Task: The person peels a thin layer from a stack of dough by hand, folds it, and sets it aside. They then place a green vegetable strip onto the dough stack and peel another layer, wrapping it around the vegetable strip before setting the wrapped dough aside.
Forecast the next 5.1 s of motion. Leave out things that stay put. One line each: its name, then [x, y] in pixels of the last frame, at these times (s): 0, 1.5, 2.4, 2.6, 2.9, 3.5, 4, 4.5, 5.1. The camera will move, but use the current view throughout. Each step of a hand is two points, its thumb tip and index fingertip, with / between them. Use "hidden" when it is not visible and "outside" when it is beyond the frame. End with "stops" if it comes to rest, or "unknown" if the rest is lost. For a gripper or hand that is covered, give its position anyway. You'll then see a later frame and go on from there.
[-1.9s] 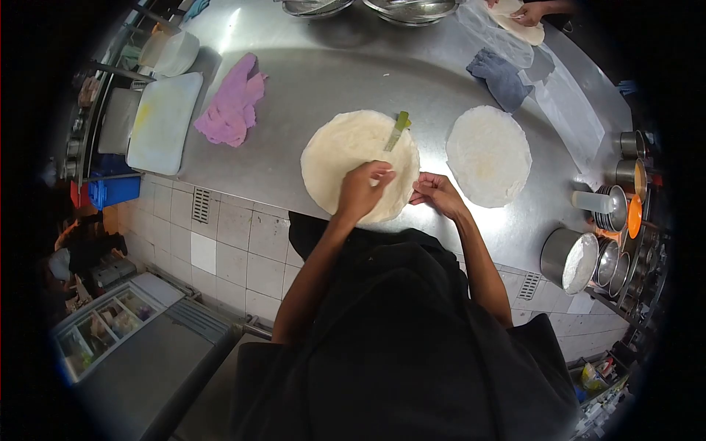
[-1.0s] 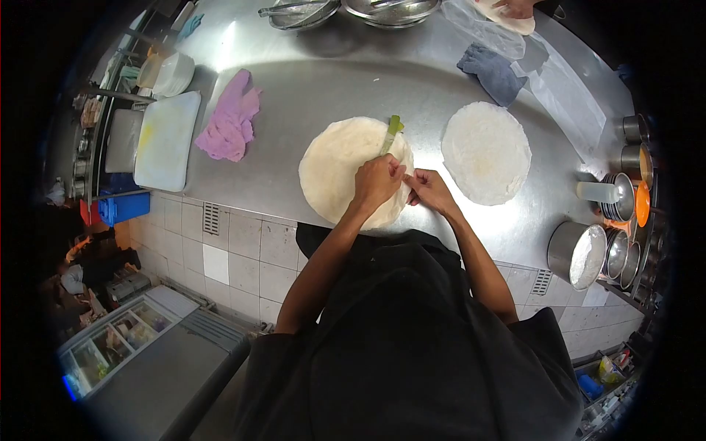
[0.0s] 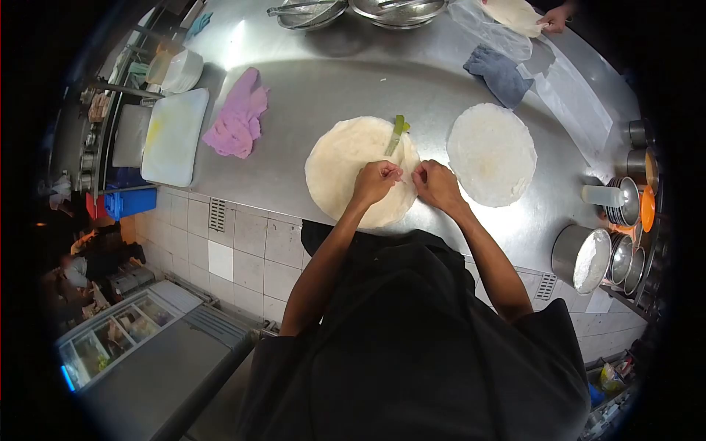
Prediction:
left hand: [399, 173]/[399, 173] [392, 156]/[386, 158] [385, 143]/[382, 141] [382, 145]/[382, 146] [383, 143]/[379, 150] [410, 148]/[385, 160] [410, 179]/[401, 188] [398, 178]/[393, 187] [402, 189]/[398, 197]
right hand: [416, 177]/[419, 177] [409, 151]/[413, 149] [406, 144]/[410, 145] [402, 143]/[408, 141] [404, 144]/[412, 146] [404, 150]/[414, 144] [415, 181]/[425, 164] [413, 182]/[422, 170] [414, 184]/[421, 176]

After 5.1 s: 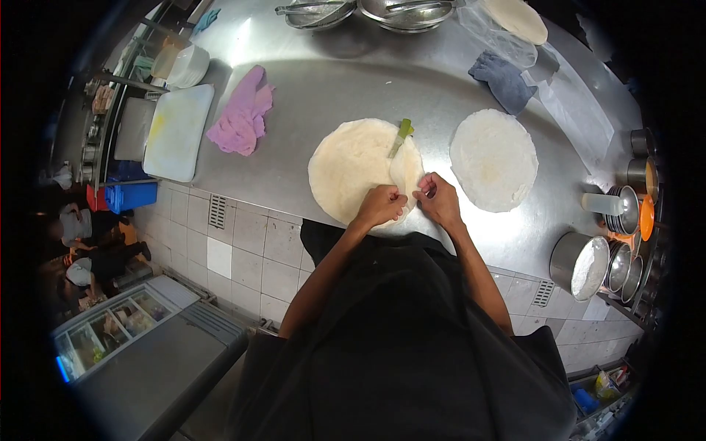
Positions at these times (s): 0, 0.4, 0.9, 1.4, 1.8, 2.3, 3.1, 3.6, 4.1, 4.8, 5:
stack of thin cream dough sheets: [365, 173] [365, 174] [362, 174] [362, 156] [360, 146] [369, 149] [368, 150] [366, 148] [367, 147] [372, 147] [366, 146]
green vegetable strip: [402, 137] [402, 137] [399, 138] [416, 150] stops
left hand: [405, 198]/[401, 206] [397, 195]/[391, 201] [323, 201]/[314, 202] [326, 147]/[317, 135] [345, 192]/[343, 193] [371, 190]/[378, 196] [374, 203]/[379, 206] [355, 192]/[357, 198] [348, 192]/[348, 198] [327, 178]/[322, 176] [316, 169]/[317, 168]
right hand: [416, 194]/[424, 186] [415, 198]/[414, 180] [407, 200]/[401, 198] [381, 199]/[380, 199] [373, 187]/[375, 185] [374, 185]/[376, 183] [362, 180]/[365, 176] [355, 183]/[351, 180] [348, 173]/[346, 166] [337, 168]/[337, 158] [326, 172]/[326, 162]

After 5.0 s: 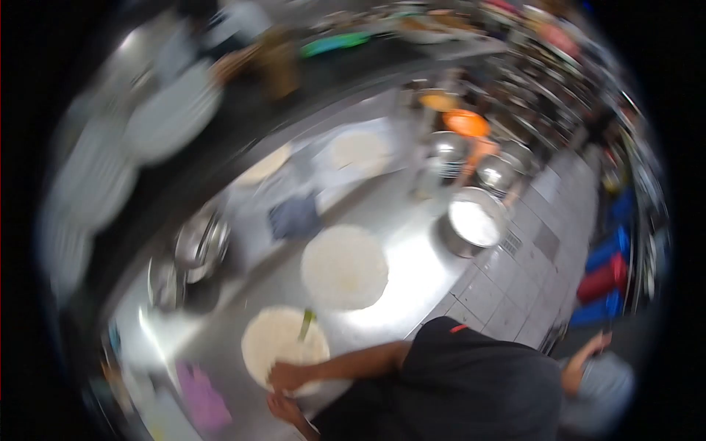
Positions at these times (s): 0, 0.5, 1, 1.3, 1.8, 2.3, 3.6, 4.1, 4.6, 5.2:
left hand: [278, 392]/[278, 390] [270, 372]/[275, 380] [277, 385]/[282, 388] [278, 386]/[280, 390] [280, 384]/[272, 388] [294, 380]/[283, 370] [293, 381]/[296, 373] [296, 378]/[295, 371] stops
right hand: [283, 389]/[276, 384] [274, 383]/[271, 379] [276, 387]/[271, 378] [265, 377]/[265, 373] [274, 383]/[265, 374] [306, 368]/[293, 355] [301, 369]/[302, 366] [304, 369]/[303, 365] [302, 372]/[297, 366] [299, 368]/[293, 366]

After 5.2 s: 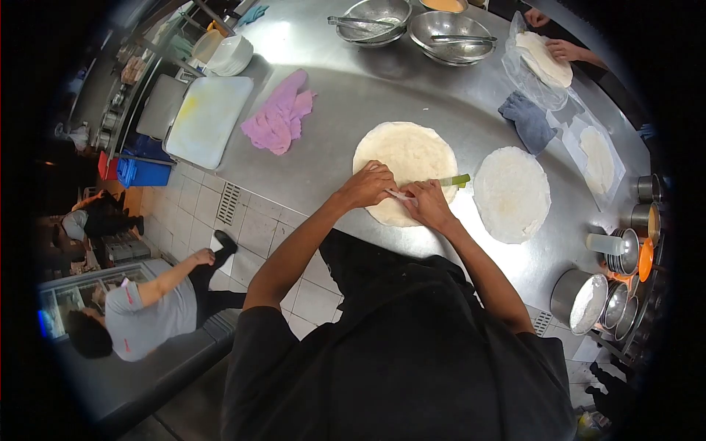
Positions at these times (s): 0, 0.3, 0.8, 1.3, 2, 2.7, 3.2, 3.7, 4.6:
green vegetable strip: [452, 181] [452, 181] [452, 181] [452, 181] [460, 179] [444, 166] [447, 162] [447, 160] [441, 156]
left hand: [392, 199]/[395, 192] [390, 195]/[394, 190] [395, 201]/[398, 190] [400, 213]/[400, 207] [415, 206]/[414, 183] [415, 189]/[413, 178] [443, 181]/[437, 173] [449, 171]/[443, 166] [447, 170]/[441, 161]
right hand: [405, 201]/[403, 193] [407, 205]/[405, 195] [410, 205]/[408, 197] [410, 200]/[410, 195] [428, 201]/[427, 195] [463, 189]/[467, 185] [452, 181]/[460, 177] [453, 178]/[456, 180] [452, 172]/[452, 175]

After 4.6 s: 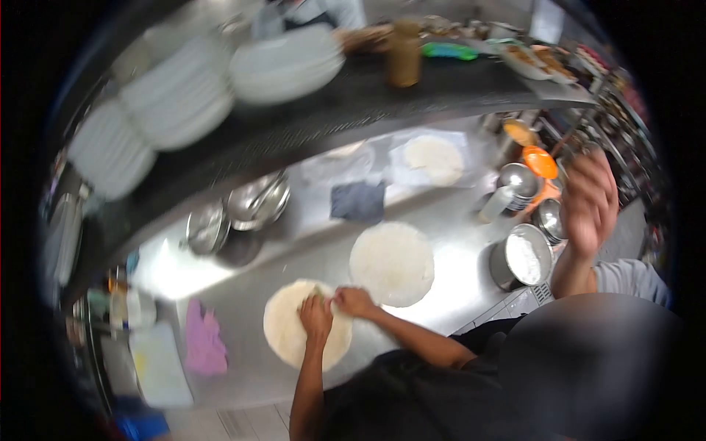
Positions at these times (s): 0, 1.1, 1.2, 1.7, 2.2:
green vegetable strip: [319, 293] [308, 302] [303, 303] [310, 292] [308, 297]
left hand: [329, 299]/[321, 297] [318, 302]/[313, 306] [313, 302]/[309, 305] [317, 295]/[311, 296] [316, 293]/[306, 299]

